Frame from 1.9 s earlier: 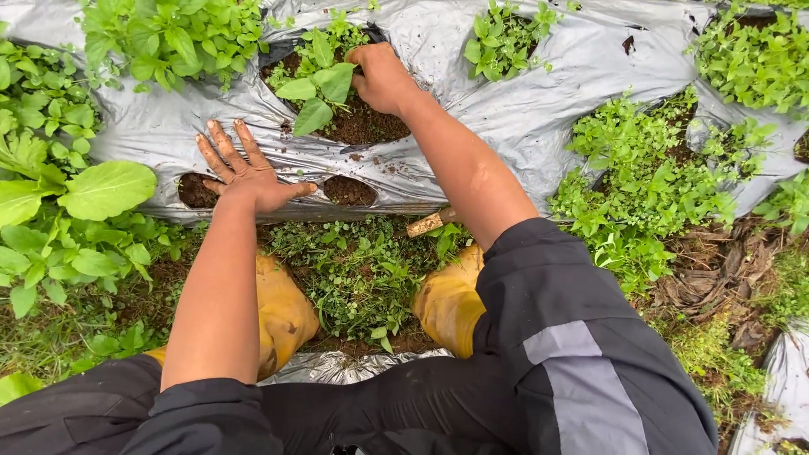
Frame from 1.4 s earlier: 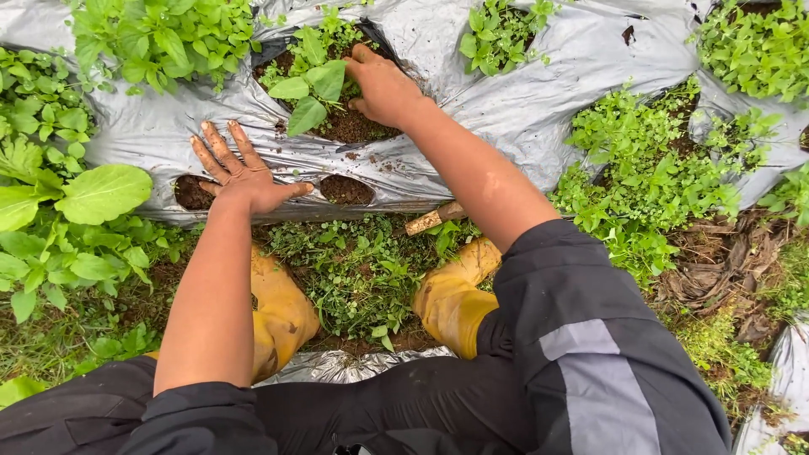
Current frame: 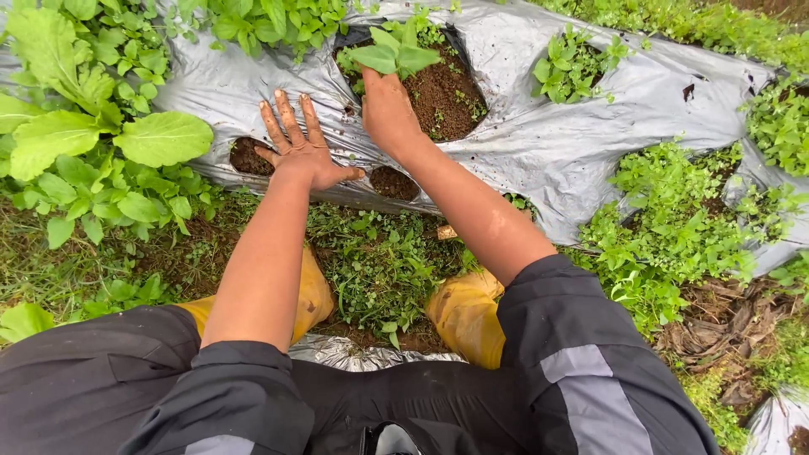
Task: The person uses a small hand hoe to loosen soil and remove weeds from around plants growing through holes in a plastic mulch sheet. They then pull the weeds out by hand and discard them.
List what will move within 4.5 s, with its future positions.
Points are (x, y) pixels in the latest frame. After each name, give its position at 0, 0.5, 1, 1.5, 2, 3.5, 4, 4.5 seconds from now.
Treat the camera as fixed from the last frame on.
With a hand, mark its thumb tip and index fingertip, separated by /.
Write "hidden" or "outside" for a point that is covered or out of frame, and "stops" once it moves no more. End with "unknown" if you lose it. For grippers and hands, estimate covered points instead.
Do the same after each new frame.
right hand: (377, 100)/(360, 70) (369, 93)/(359, 88) (362, 105)/(338, 81) (391, 134)/(375, 132) (381, 137)/(366, 124) (375, 101)/(376, 97) (378, 104)/(381, 112) (395, 222)/(392, 218)

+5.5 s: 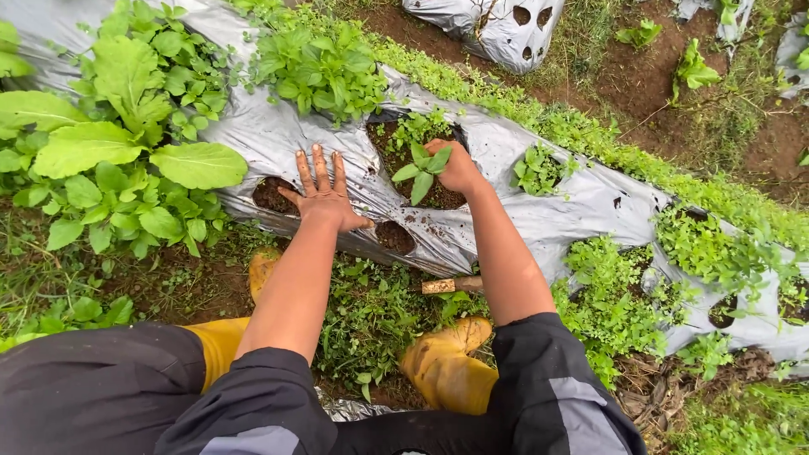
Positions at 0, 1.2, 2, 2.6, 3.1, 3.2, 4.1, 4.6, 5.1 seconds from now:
tuft of small-leaved weeds: (422, 128) (436, 116) (444, 212) hidden hidden hidden hidden hidden hidden
right hand: (422, 149)/(424, 157) (444, 150)/(433, 114) (448, 230)/(443, 223) (384, 141)/(387, 125) (394, 130)/(400, 133) (390, 140)/(396, 140) (387, 142)/(394, 136) (391, 140)/(390, 138) (418, 246)/(404, 232)

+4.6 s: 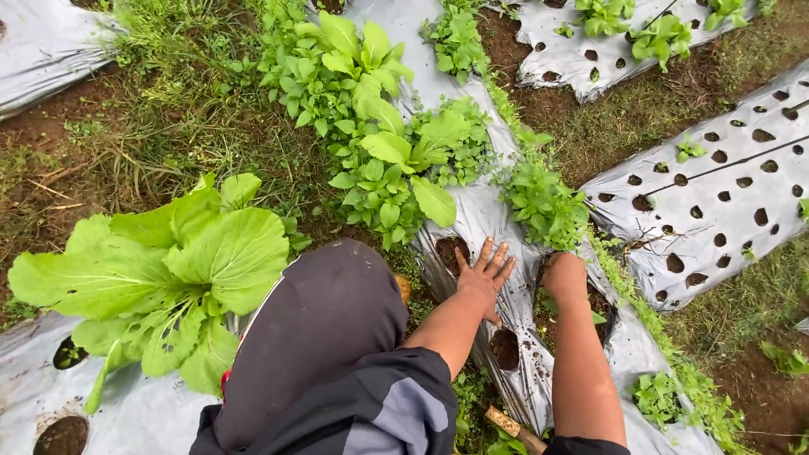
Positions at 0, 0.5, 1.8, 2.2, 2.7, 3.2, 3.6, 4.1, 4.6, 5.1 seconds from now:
left hand: (500, 326)/(514, 261) (500, 326)/(514, 262) (506, 329)/(515, 260) stops
right hand: (547, 276)/(546, 274) (545, 367)/(539, 348) (613, 360)/(605, 360) (595, 351)/(591, 356) (543, 389)/(538, 384) (554, 356)/(548, 353) (546, 326)/(548, 310) (564, 332)/(560, 328) (611, 355)/(599, 350) (608, 322)/(611, 320)

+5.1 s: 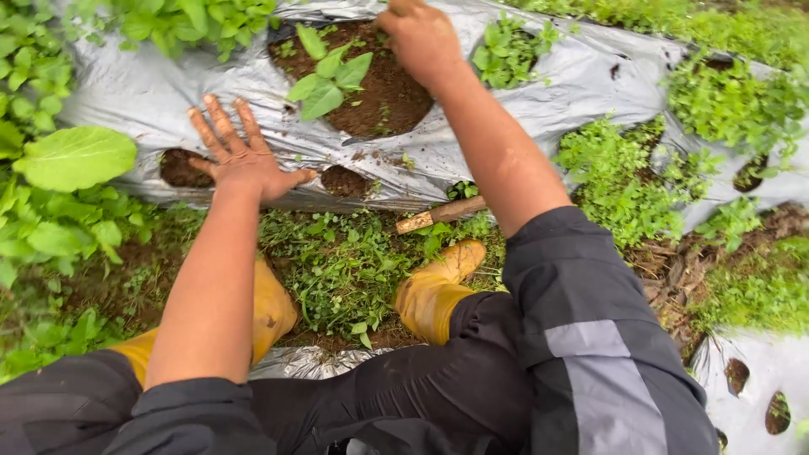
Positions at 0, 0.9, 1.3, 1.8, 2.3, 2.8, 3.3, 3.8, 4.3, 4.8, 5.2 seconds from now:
bunch of leafy green weeds: (511, 51) (500, 39) (501, 45) (492, 44) (496, 44) (502, 46) (498, 37) (497, 42) (507, 60) (498, 49) (536, 48)
loose weed sprig: hidden hidden hidden hidden hidden hidden hidden hidden (608, 116) (599, 118) (592, 120)
right hand: (390, 41)/(390, 35) (481, 64)/(486, 57) (502, 58)/(517, 52) (509, 47)/(511, 49) (490, 76)/(541, 23) (507, 54)/(536, 71) (491, 74)/(490, 85) (486, 63)/(502, 28) (521, 65)/(519, 71) (480, 55)/(487, 53) (529, 56)/(533, 54)

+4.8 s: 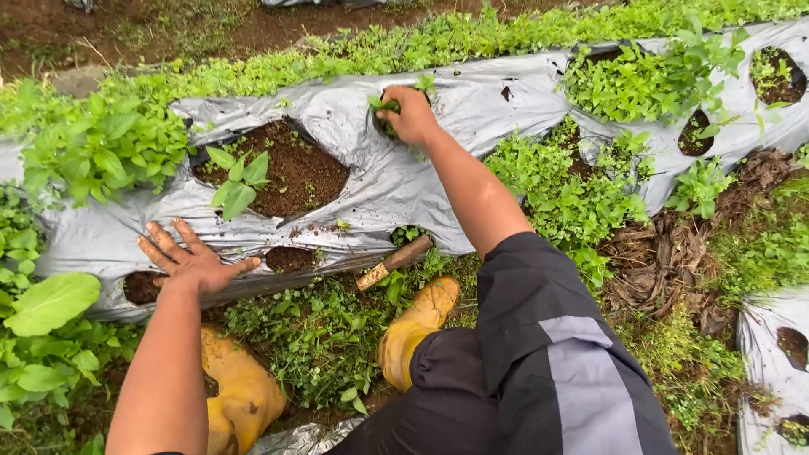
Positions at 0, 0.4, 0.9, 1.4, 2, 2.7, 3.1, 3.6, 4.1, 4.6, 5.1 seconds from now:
bunch of leafy green weeds: (392, 105) (426, 93) (426, 97) (426, 101) (415, 95) (405, 99) (430, 99) (412, 112) (400, 98) (415, 91) (388, 105)
right hand: (378, 114)/(383, 111) (423, 101)/(426, 98) (422, 96)/(433, 102) (423, 98)/(434, 104) (411, 85)/(414, 90) (423, 101)/(425, 99) (420, 102)/(433, 104) (427, 117)/(415, 119) (398, 102)/(404, 88) (409, 101)/(415, 85) (391, 113)/(403, 99)

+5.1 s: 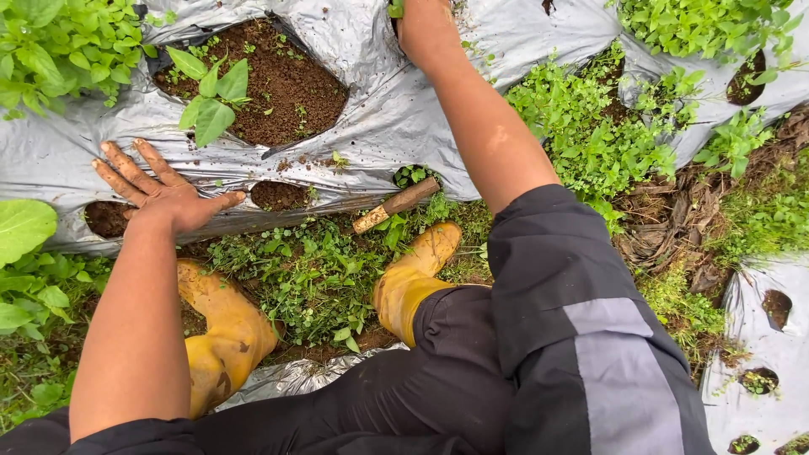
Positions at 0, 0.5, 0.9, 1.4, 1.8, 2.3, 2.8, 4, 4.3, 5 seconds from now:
small hand hoe with wooden handle: (396, 205) (396, 205) (396, 205) (396, 205) (396, 205) (396, 205) (396, 205) (396, 205) (395, 205) (433, 246)
bunch of leafy green weeds: (396, 9) (375, 77) hidden hidden hidden hidden hidden hidden hidden hidden
loose weed sprig: (477, 56) (477, 56) (477, 56) (477, 56) (477, 56) (479, 84) (481, 105) (405, 90) hidden hidden
right hand: (399, 21)/(415, 2) (380, 100)/(374, 116) (338, 221)/(342, 227) (348, 141)/(347, 145) (348, 178)/(350, 185) (457, 70)/(462, 36) (479, 75)/(466, 83) (419, 92)/(407, 104) (399, 224)/(381, 212) (442, 262)/(447, 237)

